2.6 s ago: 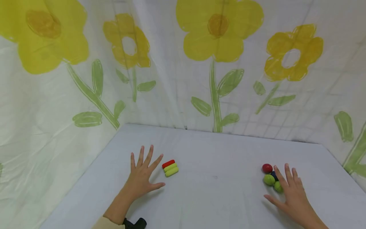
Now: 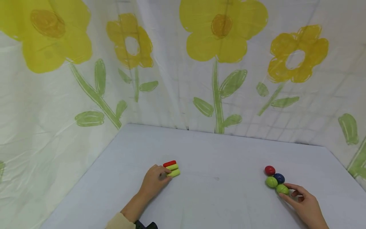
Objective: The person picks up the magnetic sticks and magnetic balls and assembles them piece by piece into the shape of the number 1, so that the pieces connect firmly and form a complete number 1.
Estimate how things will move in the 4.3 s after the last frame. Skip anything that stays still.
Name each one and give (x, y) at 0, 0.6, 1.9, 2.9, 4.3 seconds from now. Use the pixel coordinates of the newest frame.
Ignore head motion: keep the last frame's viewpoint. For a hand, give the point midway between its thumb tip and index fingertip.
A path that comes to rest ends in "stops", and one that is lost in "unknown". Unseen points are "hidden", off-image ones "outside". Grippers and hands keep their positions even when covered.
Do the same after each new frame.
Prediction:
yellow-green magnetic stick: (174, 173) (174, 173) (197, 177) (215, 177) (218, 179)
left hand: (168, 176) (171, 176) (194, 181) (212, 180) (216, 182)

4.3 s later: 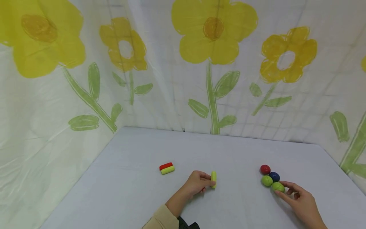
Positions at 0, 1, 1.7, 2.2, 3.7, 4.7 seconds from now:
green magnetic ball: (278, 188) (262, 180) (245, 172) (237, 170) (217, 163) (214, 166)
right hand: (276, 186) (260, 180) (244, 173) (235, 170) (215, 162) (212, 167)

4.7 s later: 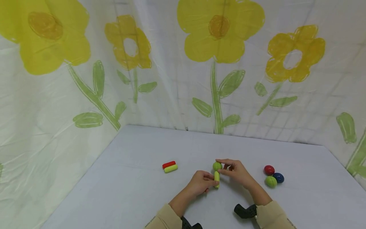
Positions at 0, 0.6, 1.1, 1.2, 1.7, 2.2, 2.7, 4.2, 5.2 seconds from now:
right hand: (215, 166) (214, 167) (215, 167) (215, 167) (215, 167) (221, 166) (238, 172) (271, 182) (267, 185)

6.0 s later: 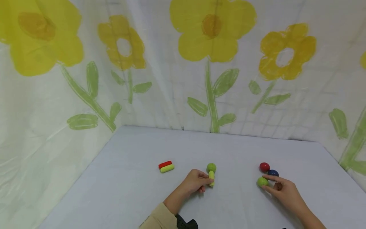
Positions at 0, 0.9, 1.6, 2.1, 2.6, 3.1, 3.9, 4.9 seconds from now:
green magnetic ball: (262, 182) (259, 184) (247, 188) (244, 189) (235, 193) (231, 193) (214, 195) (212, 193)
right hand: (261, 183) (258, 184) (245, 188) (241, 189) (233, 192) (229, 192) (211, 195) (208, 194)

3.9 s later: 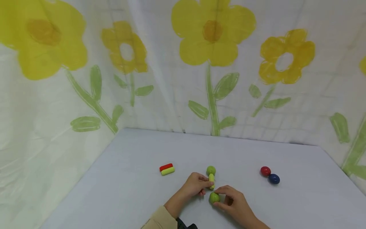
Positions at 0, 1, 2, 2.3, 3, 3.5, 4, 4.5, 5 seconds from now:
left hand: (210, 185) (210, 184) (210, 184) (210, 184) (211, 185) (211, 184) (209, 184) (201, 175) (168, 163)

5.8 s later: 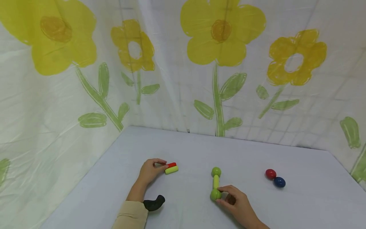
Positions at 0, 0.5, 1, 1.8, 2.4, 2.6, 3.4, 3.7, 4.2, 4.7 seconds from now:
yellow-green magnetic stick: (216, 182) (216, 182) (216, 182) (216, 182) (216, 182) (216, 182) (216, 182) (215, 178) (214, 171) (214, 170)
green magnetic ball: (216, 172) (216, 172) (216, 172) (216, 172) (216, 172) (216, 172) (216, 172) (215, 168) (215, 162) (214, 161)
green magnetic ball: (216, 195) (215, 194) (216, 194) (215, 195) (215, 195) (215, 195) (215, 193) (215, 189) (214, 181) (214, 181)
red magnetic stick: (170, 165) (171, 165) (171, 165) (170, 161) (182, 163) (186, 166) (197, 174) (200, 178) (203, 189) (205, 189)
left hand: (165, 165) (166, 166) (166, 166) (166, 162) (177, 163) (181, 167) (192, 175) (196, 179) (199, 190) (202, 191)
right hand: (214, 196) (214, 196) (214, 196) (214, 196) (214, 195) (214, 196) (214, 194) (213, 190) (213, 182) (213, 182)

